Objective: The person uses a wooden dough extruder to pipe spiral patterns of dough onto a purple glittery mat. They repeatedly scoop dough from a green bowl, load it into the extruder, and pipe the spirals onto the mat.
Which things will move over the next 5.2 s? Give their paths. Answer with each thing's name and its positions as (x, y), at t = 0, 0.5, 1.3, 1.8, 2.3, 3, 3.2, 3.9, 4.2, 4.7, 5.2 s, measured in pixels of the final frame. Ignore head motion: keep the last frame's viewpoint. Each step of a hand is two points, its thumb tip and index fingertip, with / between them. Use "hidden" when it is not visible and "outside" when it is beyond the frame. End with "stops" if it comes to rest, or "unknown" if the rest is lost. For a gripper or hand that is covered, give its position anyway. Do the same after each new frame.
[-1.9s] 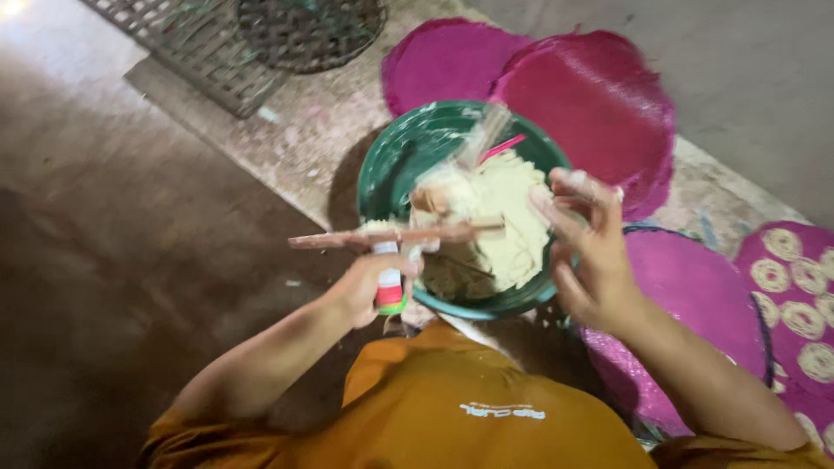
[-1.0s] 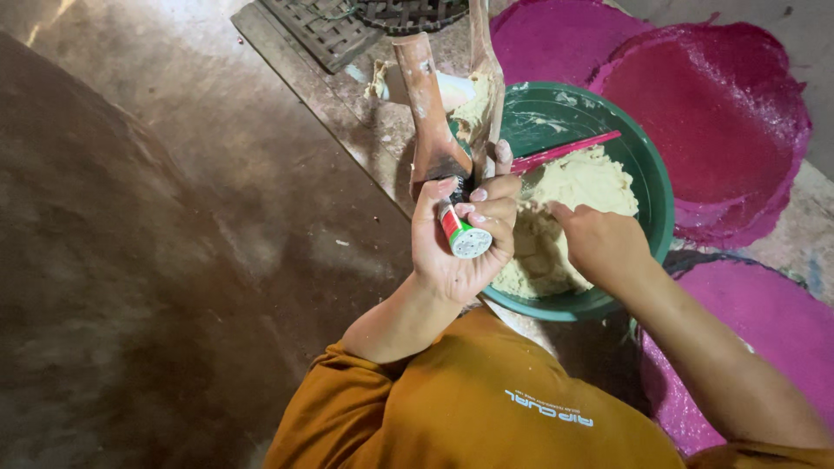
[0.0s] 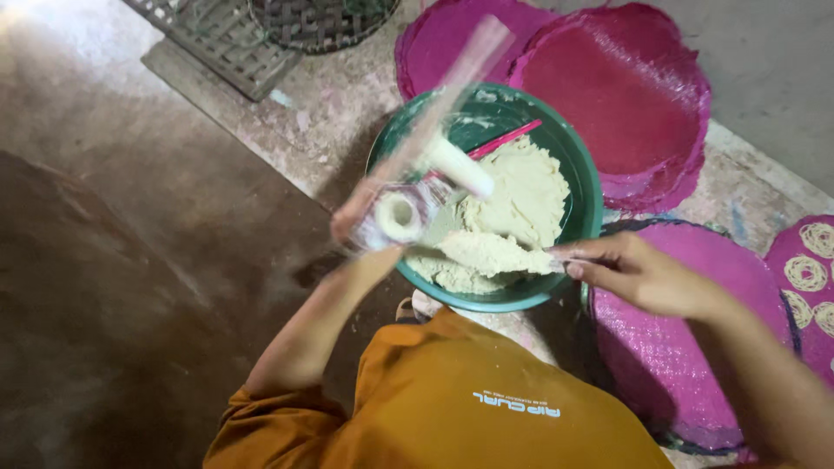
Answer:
wooden dough extruder: (407, 202) (436, 225) (429, 172) (436, 223) (435, 222) (376, 135) (445, 163) (691, 371) (737, 348) (749, 388) (697, 357)
small wooden spatula: (521, 259) (484, 248) (470, 230) (474, 244) (463, 238) (458, 233) (455, 235) (446, 243) stops
left hand: (411, 211)/(409, 181) (453, 244)/(449, 211) (439, 179)/(408, 125) (464, 250)/(470, 208) (455, 243)/(461, 209) (392, 164)/(383, 142) (451, 205)/(461, 179) (651, 362)/(673, 330) (687, 374)/(727, 338) (686, 283)/(728, 274) (639, 249)/(653, 254)
right hand: (559, 266)/(534, 249) (545, 284)/(524, 260) (512, 249)/(500, 218) (518, 264)/(504, 245) (501, 257)/(489, 240) (485, 255)/(469, 238) (528, 228)/(539, 175) (732, 412)/(760, 399) (811, 450)/(754, 360) (812, 447)/(731, 453) (751, 405)/(708, 447)

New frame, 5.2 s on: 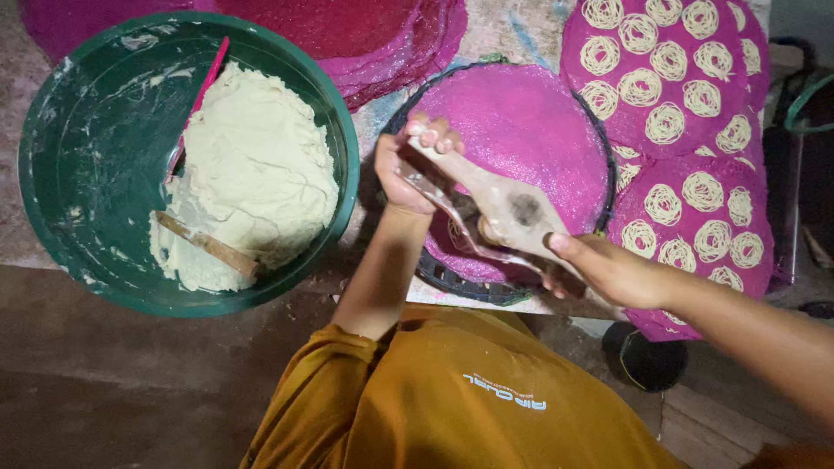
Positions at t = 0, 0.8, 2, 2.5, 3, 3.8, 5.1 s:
wooden dough extruder: (502, 215) (522, 186) (464, 145) (456, 141) (473, 125) (569, 122) (469, 170)
left hand: (402, 136)/(412, 135) (421, 99)/(454, 95) (348, 85)/(368, 90) (346, 80)/(371, 85) (370, 71)/(407, 65) (395, 140)/(383, 104) (350, 91)/(382, 120)
right hand: (560, 234)/(554, 282) (576, 213)/(564, 252) (523, 163)/(528, 201) (515, 152)/(513, 184) (526, 143)/(527, 175) (626, 159)/(558, 173) (524, 188)/(526, 209)

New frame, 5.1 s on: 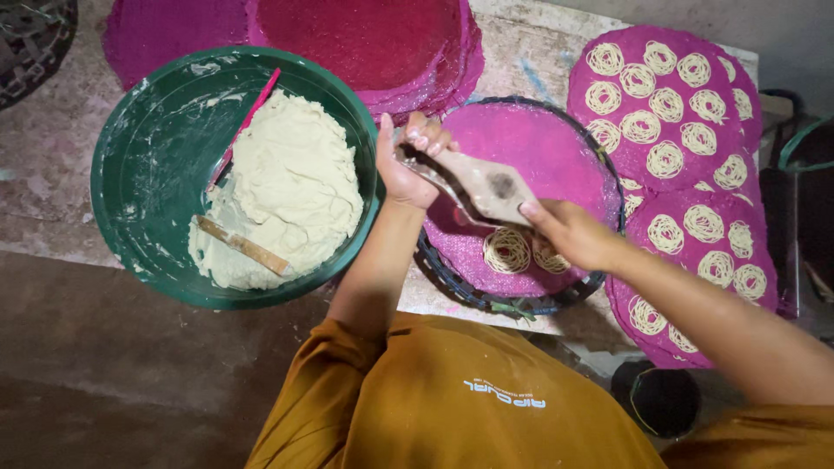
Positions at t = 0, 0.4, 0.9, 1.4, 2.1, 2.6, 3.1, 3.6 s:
wooden dough extruder: (485, 189) (490, 178) (494, 165) (513, 149) (467, 134) (470, 133) (488, 117) (506, 92)
left hand: (382, 116)/(409, 141) (391, 105)/(415, 130) (400, 100)/(426, 114) (444, 206)/(435, 166) (384, 69)/(400, 93) (393, 68)/(402, 91) (409, 75)/(460, 81) (443, 142)/(435, 128)
right hand: (534, 206)/(535, 228) (531, 197)/(529, 209) (542, 184)/(545, 208) (551, 176)/(545, 198) (514, 135)/(514, 140) (519, 134)/(518, 153) (533, 125)/(539, 153) (543, 116)/(534, 142)

